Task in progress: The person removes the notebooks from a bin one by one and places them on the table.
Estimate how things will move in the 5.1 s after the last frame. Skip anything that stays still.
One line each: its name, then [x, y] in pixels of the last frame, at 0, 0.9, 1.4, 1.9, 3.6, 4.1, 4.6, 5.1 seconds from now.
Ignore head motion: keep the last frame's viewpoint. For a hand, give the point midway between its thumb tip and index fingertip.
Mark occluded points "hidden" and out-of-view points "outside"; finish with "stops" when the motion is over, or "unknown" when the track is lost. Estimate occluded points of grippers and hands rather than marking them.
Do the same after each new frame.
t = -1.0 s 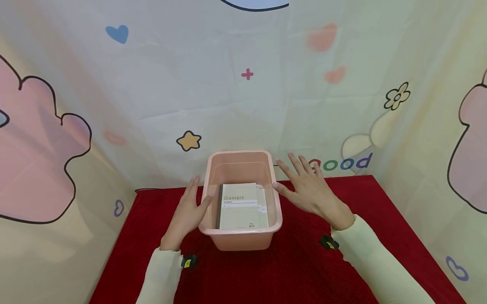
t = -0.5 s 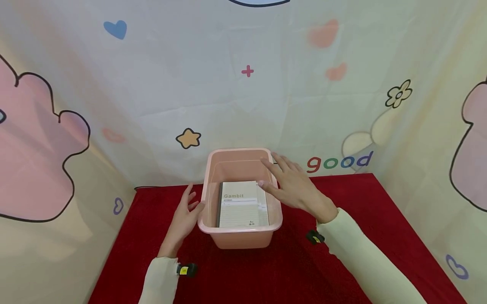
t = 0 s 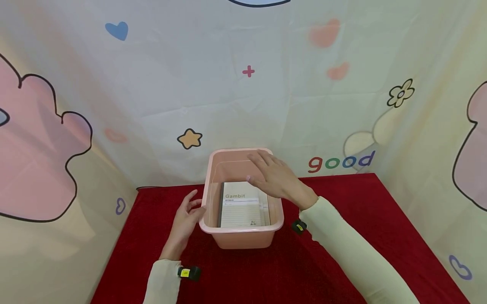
right hand: [250, 166] [233, 160] [243, 166] [236, 184] unknown

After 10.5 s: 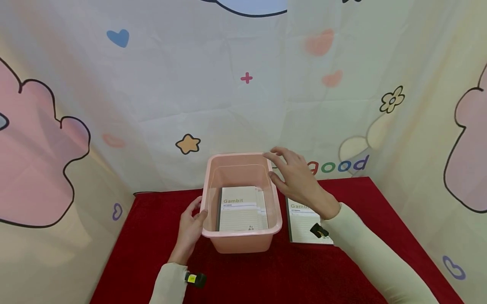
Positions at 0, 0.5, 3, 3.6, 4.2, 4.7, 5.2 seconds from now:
right hand: [268, 163] [240, 153] unknown

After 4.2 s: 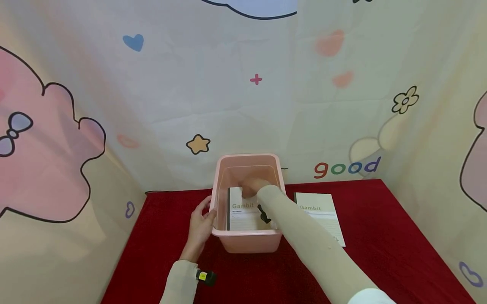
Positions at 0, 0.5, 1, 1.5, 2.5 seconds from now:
white Gambit notebook: [248, 211] [248, 210] [244, 207] [247, 184] hidden
right hand: [244, 193] [249, 191] [240, 184] [248, 161] unknown

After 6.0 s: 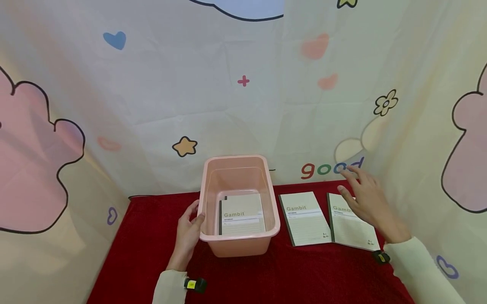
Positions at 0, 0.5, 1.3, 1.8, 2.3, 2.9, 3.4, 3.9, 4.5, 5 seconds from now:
right hand: [335, 178] [311, 173] [257, 157] [236, 157] [225, 165] [231, 187] [233, 199] [235, 205] [235, 197] [235, 195]

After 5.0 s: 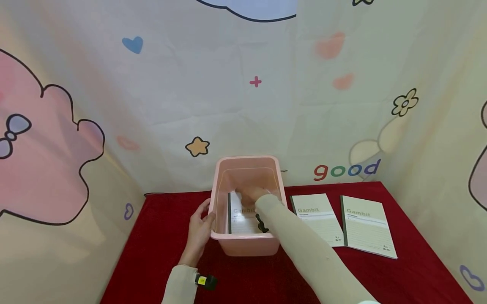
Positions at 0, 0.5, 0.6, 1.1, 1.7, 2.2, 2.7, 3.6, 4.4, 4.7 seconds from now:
white Gambit notebook: [249, 215] [250, 214] [250, 214] [247, 216] [242, 207] [239, 186] [259, 165] [341, 184] [337, 217] [332, 224]
right hand: [245, 196] [248, 194] [248, 195] [242, 193] [236, 178] [245, 160] [276, 144] [376, 164] [345, 187] [329, 191]

